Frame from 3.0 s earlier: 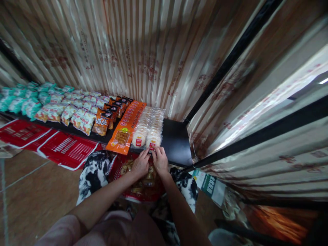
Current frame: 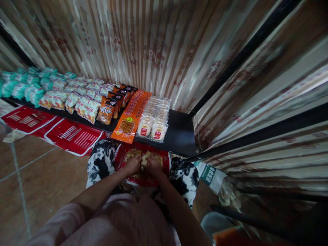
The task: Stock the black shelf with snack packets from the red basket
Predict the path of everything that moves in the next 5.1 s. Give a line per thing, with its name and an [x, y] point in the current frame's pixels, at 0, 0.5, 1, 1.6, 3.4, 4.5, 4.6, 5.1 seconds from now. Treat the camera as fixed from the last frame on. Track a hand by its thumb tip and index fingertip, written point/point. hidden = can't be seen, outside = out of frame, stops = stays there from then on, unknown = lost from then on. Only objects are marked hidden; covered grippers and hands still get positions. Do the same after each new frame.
round rice cracker packet with red label: [144, 161] [145, 159] hidden hidden [140, 163] [136, 149] [137, 147] [144, 139]
right hand: [149, 162]/[145, 160] [148, 166]/[146, 166] [145, 163]/[143, 161] [141, 162]/[140, 159] [141, 165]/[143, 165] [141, 150]/[142, 154] [142, 148]/[142, 150] [148, 141]/[149, 138]

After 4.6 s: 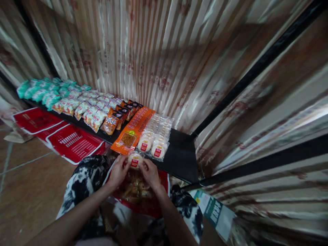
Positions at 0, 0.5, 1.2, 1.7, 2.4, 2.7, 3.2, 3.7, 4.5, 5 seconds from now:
round rice cracker packet with red label: [135, 161] [143, 153] [143, 148] [144, 148] [145, 147] [145, 147] [145, 147] [146, 147] [149, 145] [150, 145]
left hand: [130, 162]/[130, 158] [138, 156]/[137, 149] [142, 151]/[139, 142] [143, 151]/[140, 142] [145, 151]/[142, 143] [146, 151]/[143, 142] [146, 150]/[143, 142] [143, 147]/[140, 141] [146, 137]/[143, 133] [145, 138]/[144, 133]
right hand: [140, 163]/[140, 166] [147, 157]/[148, 154] [147, 154]/[148, 149] [154, 152]/[152, 150] [156, 150]/[163, 142] [156, 150]/[163, 142] [151, 151]/[156, 143] [151, 150]/[155, 143] [152, 150]/[156, 143] [159, 146]/[168, 142]

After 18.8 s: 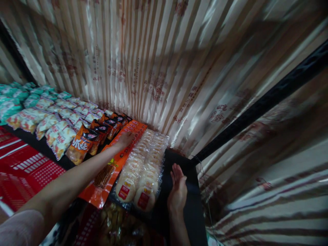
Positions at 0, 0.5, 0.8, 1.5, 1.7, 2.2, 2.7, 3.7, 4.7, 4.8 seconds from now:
flat orange snack stick packet: [104, 178] [104, 178] [104, 178] [104, 178] [104, 178] [104, 178] [104, 178] [100, 173] [106, 171] [106, 171]
left hand: [135, 135]/[136, 139] [136, 183]/[141, 169] [138, 191]/[143, 175] [134, 140]/[139, 139] [134, 143]/[139, 141] [134, 135]/[137, 133] unknown
right hand: [185, 176]/[178, 166] [176, 174]/[172, 165] [178, 175]/[173, 165] [181, 170]/[176, 163] [181, 170]/[175, 163] [181, 170]/[175, 163] [182, 170]/[176, 163] [183, 186]/[179, 174] [91, 195]/[103, 177] [90, 189]/[103, 174]

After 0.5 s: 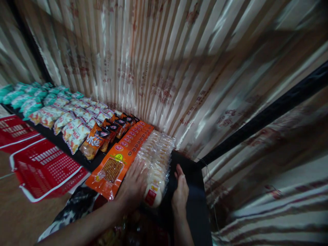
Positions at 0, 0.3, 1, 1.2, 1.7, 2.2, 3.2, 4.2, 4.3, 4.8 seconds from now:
flat orange snack stick packet: [110, 171] [110, 171] [110, 171] [110, 171] [110, 171] [110, 171] [109, 170] [113, 169] [113, 168] [116, 167]
left hand: [144, 181]/[149, 168] [145, 189]/[150, 173] [141, 141]/[145, 140] [141, 143]/[145, 141] [141, 136]/[144, 134] unknown
right hand: [183, 175]/[178, 166] [184, 176]/[179, 167] [187, 171]/[182, 165] [188, 171]/[181, 165] [187, 171]/[181, 165] [189, 171]/[182, 165] [189, 186]/[185, 176] [104, 187]/[113, 173] [103, 182]/[113, 170] [108, 172]/[118, 166]

